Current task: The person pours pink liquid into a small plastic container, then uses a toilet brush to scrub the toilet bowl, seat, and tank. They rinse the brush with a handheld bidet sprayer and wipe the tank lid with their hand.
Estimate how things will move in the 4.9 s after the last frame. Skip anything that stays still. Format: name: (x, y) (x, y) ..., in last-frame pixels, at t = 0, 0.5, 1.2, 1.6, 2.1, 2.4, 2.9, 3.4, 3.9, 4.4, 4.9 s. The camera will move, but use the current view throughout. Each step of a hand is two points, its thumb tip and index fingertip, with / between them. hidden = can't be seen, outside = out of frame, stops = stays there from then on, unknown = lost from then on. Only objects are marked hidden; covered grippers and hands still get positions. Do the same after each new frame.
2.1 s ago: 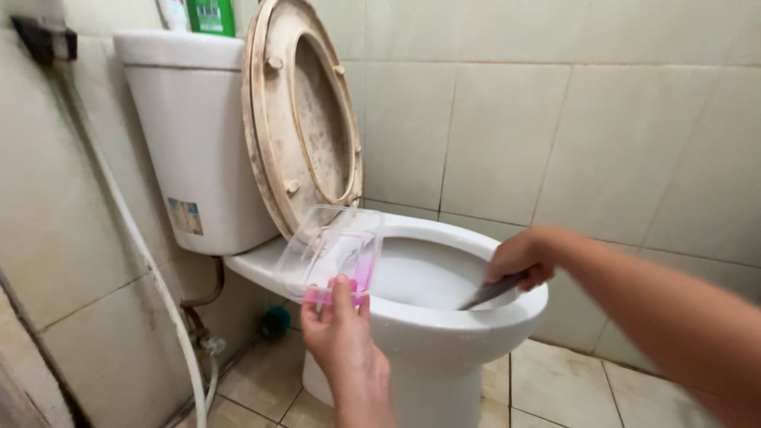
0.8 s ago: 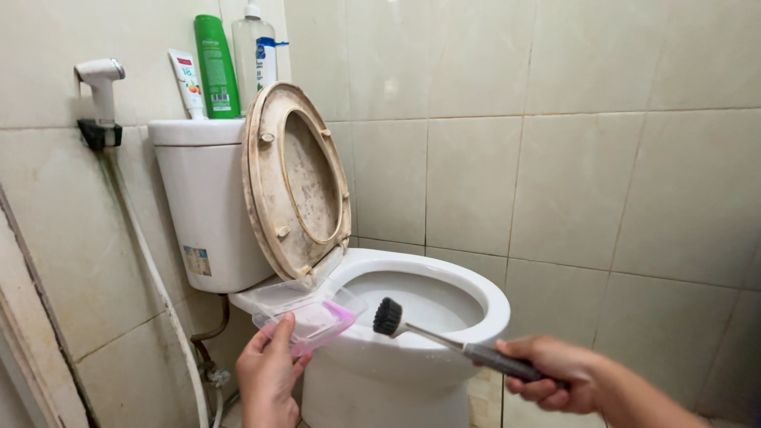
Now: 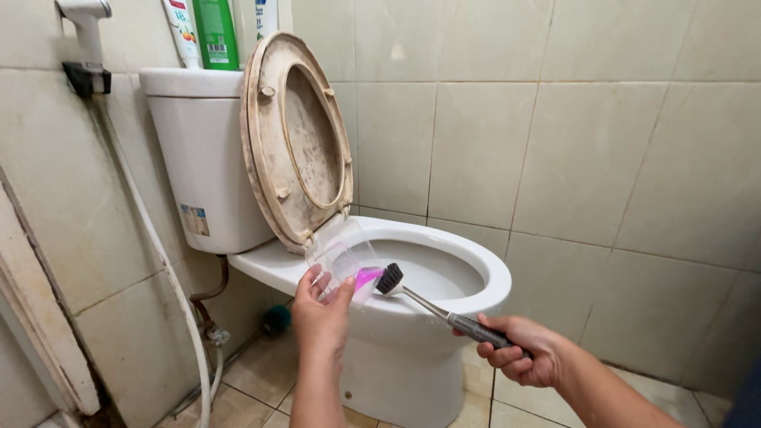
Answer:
toilet brush with grey handle: (446, 316) (444, 309) (369, 373) (332, 345) (307, 301) (313, 316) (316, 341) (311, 375) (326, 400) (349, 380) (365, 364)
clear plastic container: (345, 264) (291, 270) (250, 277) (241, 278) (223, 294) (227, 298) (229, 293) (232, 291) (230, 293) (227, 291) (245, 277)
left hand: (352, 281)/(319, 266) (282, 273)/(280, 283) (244, 284)/(236, 299) (239, 279)/(232, 300) (220, 297)/(213, 316) (229, 297)/(219, 317) (225, 297)/(219, 313) (230, 296)/(222, 311) (226, 300)/(218, 314) (224, 291)/(219, 308) (242, 281)/(232, 300)
right hand: (482, 316)/(460, 331) (477, 312)/(467, 323) (402, 402)/(378, 381) (345, 363)/(341, 347) (317, 321)/(318, 313) (328, 340)/(319, 320) (340, 377)/(329, 355) (323, 404)/(321, 390) (331, 413)/(333, 406) (373, 390)/(352, 372) (392, 390)/(371, 371)

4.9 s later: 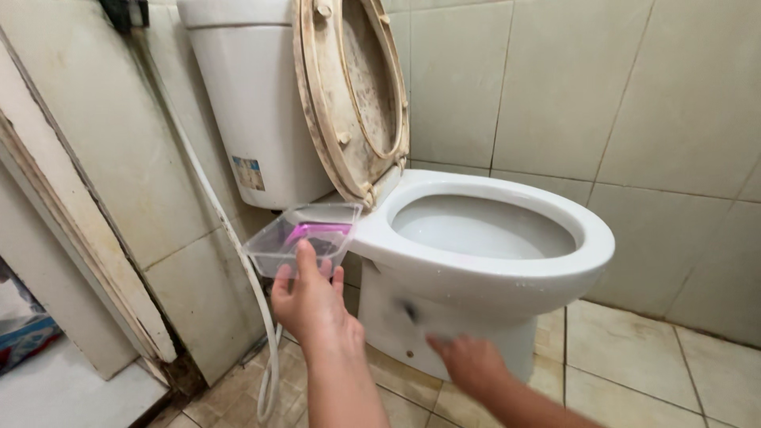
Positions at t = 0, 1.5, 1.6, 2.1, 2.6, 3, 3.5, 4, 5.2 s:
toilet brush with grey handle: (426, 332) (691, 317) (702, 273) (529, 378) (524, 372) (438, 378) (529, 366) (587, 361) (417, 374)
clear plastic container: (304, 239) (377, 232) (387, 231) (408, 229) (429, 228) (431, 234) (412, 231) (413, 231) (341, 238)
left hand: (304, 244)/(290, 265) (373, 231)/(369, 244) (381, 230)/(379, 243) (397, 227)/(392, 240) (423, 226)/(413, 238) (423, 233)/(411, 244) (403, 236)/(394, 248) (405, 232)/(396, 246) (338, 242)/(324, 257)
right hand: (457, 360)/(432, 339) (714, 359)/(677, 317) (702, 317)/(705, 281) (541, 402)/(536, 397) (529, 397)/(521, 397) (445, 421)/(453, 402) (566, 401)/(554, 371) (635, 402)/(618, 373) (450, 390)/(426, 368)

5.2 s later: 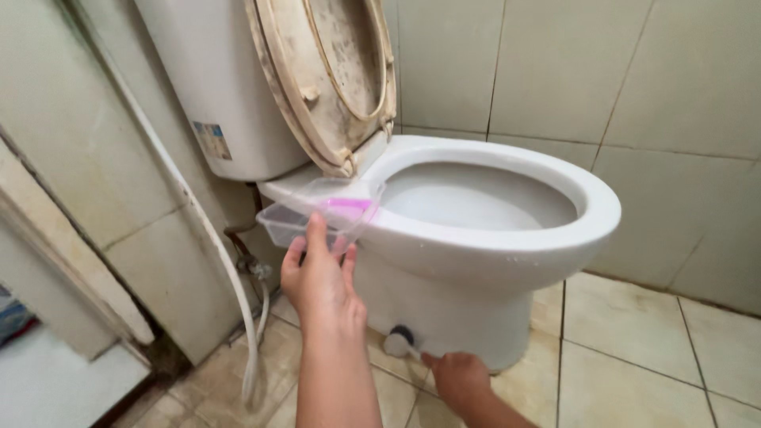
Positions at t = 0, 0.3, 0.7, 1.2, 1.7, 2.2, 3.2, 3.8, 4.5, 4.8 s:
toilet brush with grey handle: (414, 352) (418, 346) (410, 323) (384, 337) (379, 314) (371, 325) (422, 334) (440, 347) (471, 322) (487, 322)
clear plastic container: (321, 214) (309, 217) (318, 214) (311, 219) (315, 217) (305, 219) (310, 210) (312, 212) (301, 207) (324, 206)
left hand: (316, 218)/(306, 235) (306, 222)/(297, 240) (311, 221)/(303, 237) (307, 227)/(302, 242) (305, 230)/(305, 239) (294, 231)/(302, 235) (299, 217)/(306, 229) (303, 214)/(309, 223) (291, 211)/(298, 217) (313, 209)/(319, 216)
right hand: (448, 368)/(423, 346) (452, 364)/(424, 338) (446, 352)/(423, 329) (406, 352)/(388, 330) (383, 336)/(375, 322) (378, 350)/(380, 347) (457, 358)/(432, 335) (464, 352)/(442, 329) (516, 344)/(482, 318) (525, 344)/(502, 317)

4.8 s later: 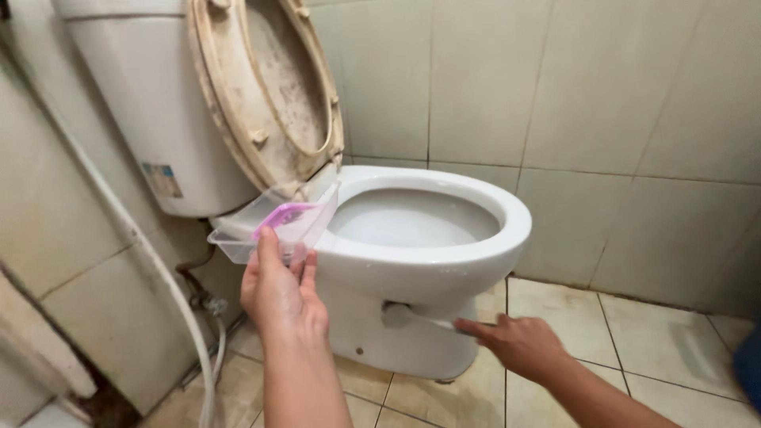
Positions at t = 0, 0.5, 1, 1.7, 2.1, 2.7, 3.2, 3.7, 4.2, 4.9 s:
toilet brush with grey handle: (440, 323) (512, 333) (484, 363) (465, 342) (547, 279) (567, 220) (477, 205) (406, 190) (397, 182) (289, 236)
clear plastic container: (276, 225) (318, 209) (332, 205) (313, 201) (303, 207) (291, 223) (279, 228) (306, 242) (293, 240) (189, 293)
left hand: (264, 228)/(271, 234) (311, 217)/(308, 227) (314, 213)/(313, 223) (302, 209)/(300, 218) (295, 218)/(297, 227) (283, 236)/(286, 238) (272, 244)/(274, 247) (293, 268)/(287, 272) (289, 264)/(283, 274) (196, 307)/(190, 319)
right hand: (474, 340)/(453, 317) (540, 367)/(529, 370) (500, 371)/(485, 381) (466, 370)/(453, 361) (546, 305)/(530, 304) (601, 235)/(591, 222) (512, 223)/(488, 212) (443, 201)/(419, 192) (406, 196)/(408, 184) (315, 234)/(306, 224)

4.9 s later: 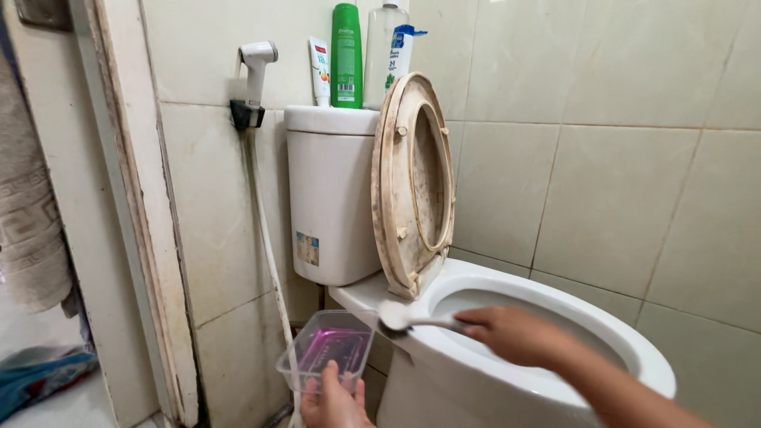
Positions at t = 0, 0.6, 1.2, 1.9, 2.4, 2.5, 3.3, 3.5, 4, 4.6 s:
toilet brush with grey handle: (434, 321) (423, 314) (396, 290) (377, 252) (414, 250) (426, 264) (438, 327) (435, 307) (463, 286) (474, 303)
clear plastic container: (326, 351) (322, 354) (310, 349) (304, 335) (301, 326) (307, 328) (326, 329) (323, 331) (363, 247) (416, 229)
stained beige toilet seat and lid: (413, 184) (413, 184) (413, 184) (426, 196) (458, 192) (484, 221) (538, 314) stops
left hand: (332, 366)/(319, 376) (327, 365)/(315, 372) (314, 365)/(294, 379) unknown
right hand: (460, 325)/(448, 313) (453, 343)/(442, 322) (419, 314)/(415, 302) (411, 222)/(379, 218) (452, 224)/(442, 218) (476, 251)/(468, 242) (501, 343)/(497, 329) (469, 342)/(480, 316) (486, 292)/(484, 314) (510, 321)/(496, 331)

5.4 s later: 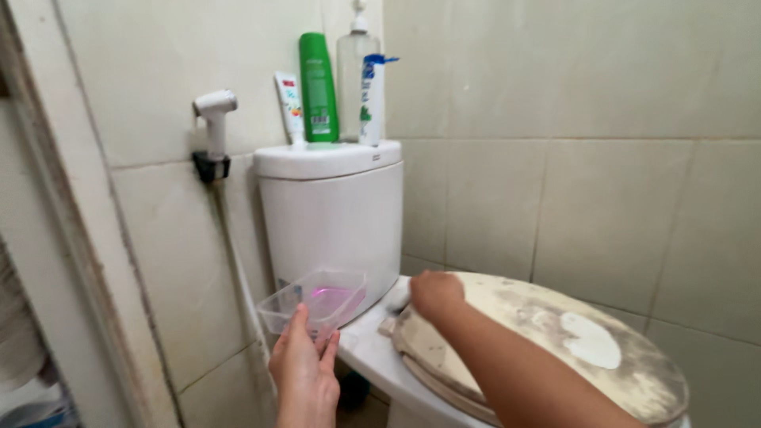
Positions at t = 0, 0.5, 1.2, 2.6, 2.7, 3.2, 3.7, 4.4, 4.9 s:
toilet brush with grey handle: (405, 297) (390, 300) (407, 297) (412, 289) (415, 287) (417, 314) (420, 313) (421, 307) (428, 284)
clear plastic container: (313, 304) (302, 328) (316, 316) (473, 302) (491, 284) stops
left hand: (299, 312)/(304, 317) (293, 340)/(297, 345) (307, 331)/(309, 336) (475, 355)/(455, 357) (467, 356)/(446, 352) (330, 199)/(302, 165) (321, 215)/(304, 194) (324, 215)/(305, 196) (328, 214)/(305, 196)
right hand: (421, 300)/(423, 301) (401, 310)/(408, 310) (417, 298)/(418, 297) (434, 293)/(430, 292) (435, 296)/(432, 298) (437, 327)/(433, 323) (437, 333)/(434, 331) (436, 324)/(434, 320) (439, 297)/(439, 299)

